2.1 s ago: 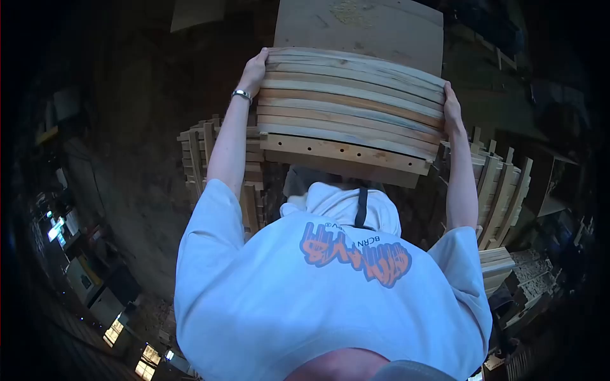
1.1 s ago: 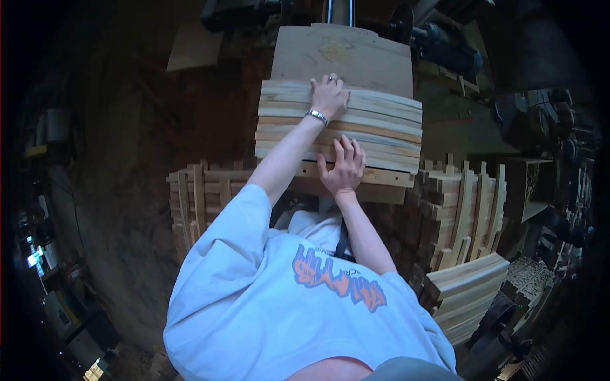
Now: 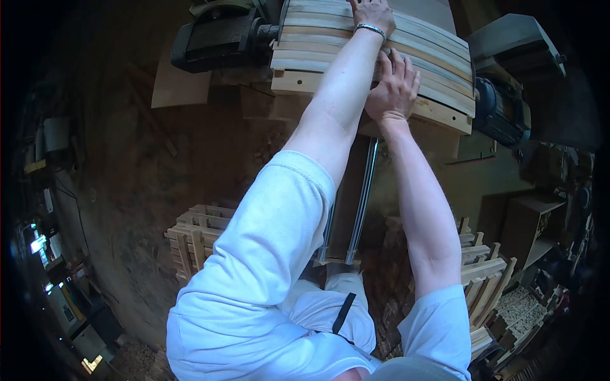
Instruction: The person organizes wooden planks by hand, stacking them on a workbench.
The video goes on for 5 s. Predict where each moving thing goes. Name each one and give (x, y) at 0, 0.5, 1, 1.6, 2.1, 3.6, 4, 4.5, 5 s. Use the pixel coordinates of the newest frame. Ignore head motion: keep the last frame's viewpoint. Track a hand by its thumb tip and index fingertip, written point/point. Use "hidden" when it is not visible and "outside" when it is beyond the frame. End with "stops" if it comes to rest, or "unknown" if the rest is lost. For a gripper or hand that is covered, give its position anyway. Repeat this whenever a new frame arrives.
bundle of curved wooden slats: (377, 27) (380, 21) (369, 159) (348, 220) (360, 247) (459, 364) (467, 356) (461, 351) (445, 380)
bundle of curved wooden slats: (374, 69) (382, 55) (356, 232) (346, 297) (361, 282) (450, 380) hidden hidden hidden
wooden sliding saw table: (374, 36) (376, 28) (364, 154) (353, 213) stops
left hand: (382, 13)/(379, 3) (385, 5)/outside (386, 171)/(386, 136) (354, 251)/(355, 206) (331, 294)/(360, 259) (463, 371)/(480, 350) (476, 359)/(485, 348) (467, 351)/(468, 337) (411, 380)/(413, 370)
right hand: (361, 74)/(383, 52) (362, 62)/(384, 41) (334, 231)/(363, 212) (386, 266)/(411, 245) (351, 295)/(353, 269) outside/(454, 373) (455, 360)/(465, 359) (451, 357)/(462, 356) unknown

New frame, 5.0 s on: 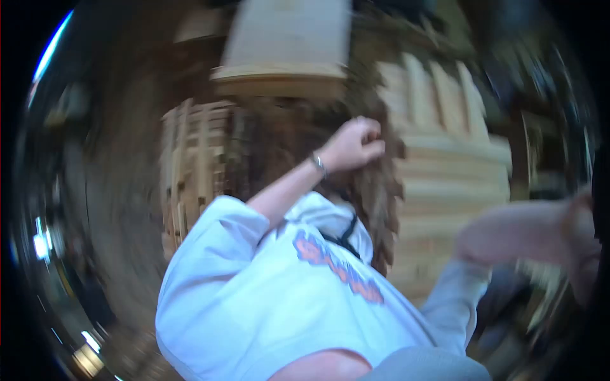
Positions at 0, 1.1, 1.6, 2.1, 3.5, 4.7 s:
left hand: (383, 151)/(378, 135) (212, 248)/(203, 244) (203, 210)/(195, 206) (194, 193)/(182, 192) (189, 192)/(187, 191) (183, 215)/(180, 213)

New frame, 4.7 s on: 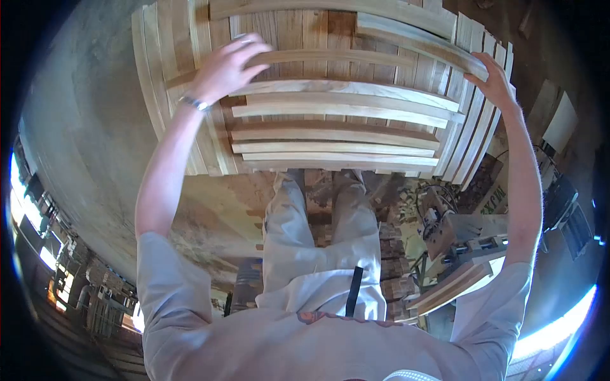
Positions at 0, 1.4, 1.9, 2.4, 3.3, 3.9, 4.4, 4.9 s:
bundle of curved wooden slats: hidden (350, 83) (526, 264) (474, 269) (468, 273) (468, 273) (474, 277) (475, 282)
bundle of curved wooden slats: (334, 143) (330, 144) (312, 252) (509, 301) (457, 285) stops
left hand: (263, 67)/(266, 53) (325, 163)/(344, 123) (269, 293)/(267, 246) (488, 327)/(522, 321) (513, 266)/(512, 250) (523, 259)/(520, 243) (517, 253)/(512, 242) (498, 260)/(489, 249)
right hand: (469, 70)/(474, 51) (357, 115)/(346, 47) (505, 312)/(557, 309) (466, 288)/(491, 287) (433, 306)/(428, 293) (444, 314)/(441, 302) (453, 303)/(448, 293) (436, 307)/(430, 298)

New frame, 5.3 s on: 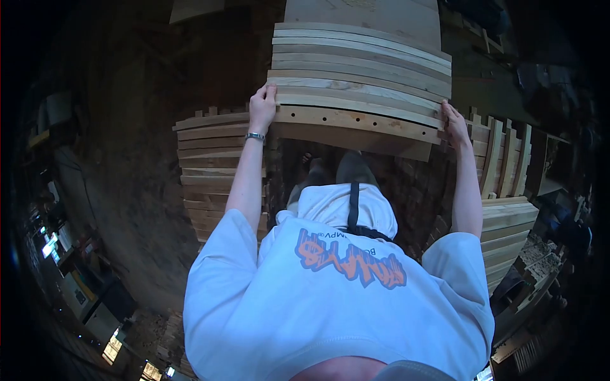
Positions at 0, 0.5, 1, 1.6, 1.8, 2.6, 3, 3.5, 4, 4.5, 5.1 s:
bundle of curved wooden slats: (360, 52) (360, 52) (360, 52) (364, 53) (364, 41) outside outside outside (365, 6) (358, 40) (361, 20)
bundle of curved wooden slats: (358, 95) (359, 97) (359, 94) (360, 95) (362, 80) outside outside outside (363, 32) (368, 83) (399, 86)
wooden sliding saw table: (360, 48) (360, 48) (360, 48) (362, 48) (362, 36) outside outside outside (364, 0) (380, 38) (380, 38)
left hand: (275, 83)/(273, 85) (273, 74)/(272, 74) (267, 98)/(269, 94) (378, 54)/(372, 36) (377, 34)/(369, 19) outside outside outside (379, 1)/outside (366, 49)/(367, 14) (342, 42)/outside
right hand: (444, 102)/(440, 101) (444, 104)/(437, 103) (442, 119)/(436, 117) (341, 101)/(360, 82) (343, 83)/(361, 66) outside outside outside (345, 29)/(373, 11) (422, 33)/(446, 38) (407, 96)/(402, 47)

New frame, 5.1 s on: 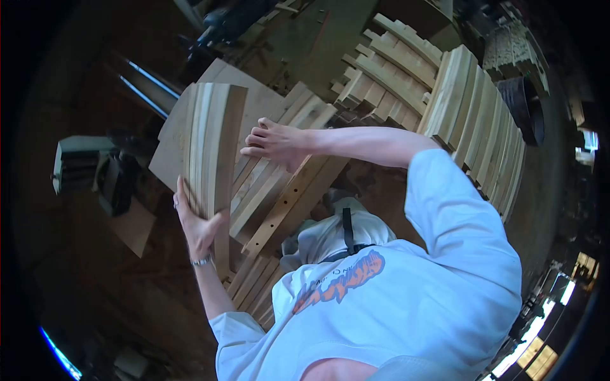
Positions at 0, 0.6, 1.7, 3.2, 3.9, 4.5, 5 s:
bundle of curved wooden slats: (210, 167) (426, 77) (447, 88) (437, 88) (434, 88) (419, 88) (416, 89)
bundle of curved wooden slats: (278, 162) (502, 134) (504, 129) (499, 134) stops
left hand: (220, 209)/(179, 173) (427, 91)/(398, 62) (440, 81)/(426, 73) (433, 54)/(426, 58) (427, 56)/(423, 60) (401, 75)/(400, 83) (406, 77)/(403, 87)
right hand: (290, 160)/(244, 147) (497, 146)/(519, 140) (499, 141)/(517, 143) (530, 174)/(516, 166) (514, 167)/(512, 169) (518, 191)/(505, 187) (513, 183)/(505, 181)

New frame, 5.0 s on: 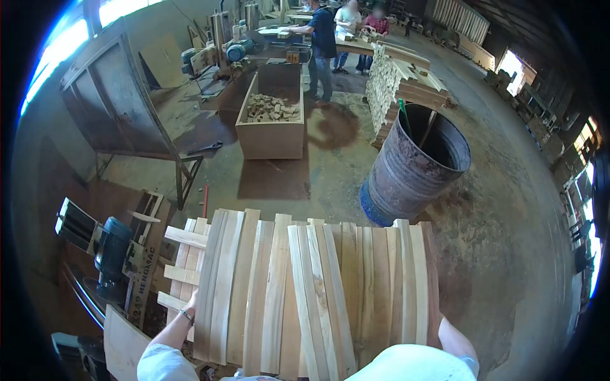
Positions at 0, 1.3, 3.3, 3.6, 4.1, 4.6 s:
bundle of curved wooden slats: (229, 286) (203, 287) hidden hidden hidden hidden
bundle of curved wooden slats: (319, 297) (250, 306) hidden hidden hidden hidden
left hand: (209, 284)/(220, 289) (250, 330)/(249, 289) outside outside outside outside
right hand: (434, 282)/(425, 283) (274, 297)/(262, 287) unknown

